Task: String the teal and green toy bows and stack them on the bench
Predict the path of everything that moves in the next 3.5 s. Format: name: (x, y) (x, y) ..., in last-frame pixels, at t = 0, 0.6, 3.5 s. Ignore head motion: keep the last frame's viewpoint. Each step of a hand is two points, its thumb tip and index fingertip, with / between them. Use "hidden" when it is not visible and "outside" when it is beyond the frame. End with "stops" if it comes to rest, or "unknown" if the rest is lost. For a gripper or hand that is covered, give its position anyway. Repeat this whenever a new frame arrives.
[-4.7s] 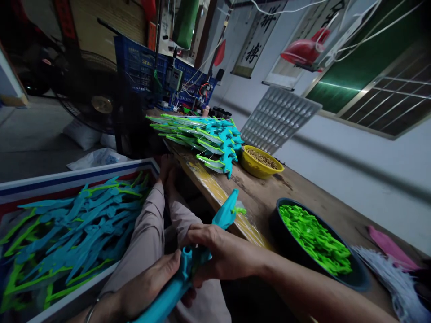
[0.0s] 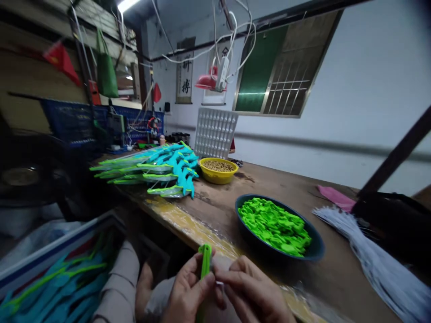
teal and green toy bow: (205, 283) (202, 276) outside
white bow string: (220, 284) (210, 256) hidden
left hand: (213, 270)/(217, 258) (205, 259)/(209, 254) outside/(49, 321)
right hand: (222, 284)/(207, 279) (214, 258)/(209, 266) unknown

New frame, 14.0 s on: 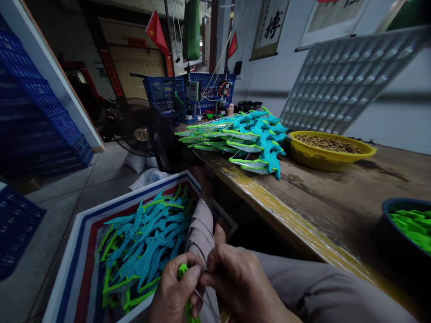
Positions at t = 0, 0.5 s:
right hand: (202, 269)/(213, 278) (210, 262)/(211, 275)

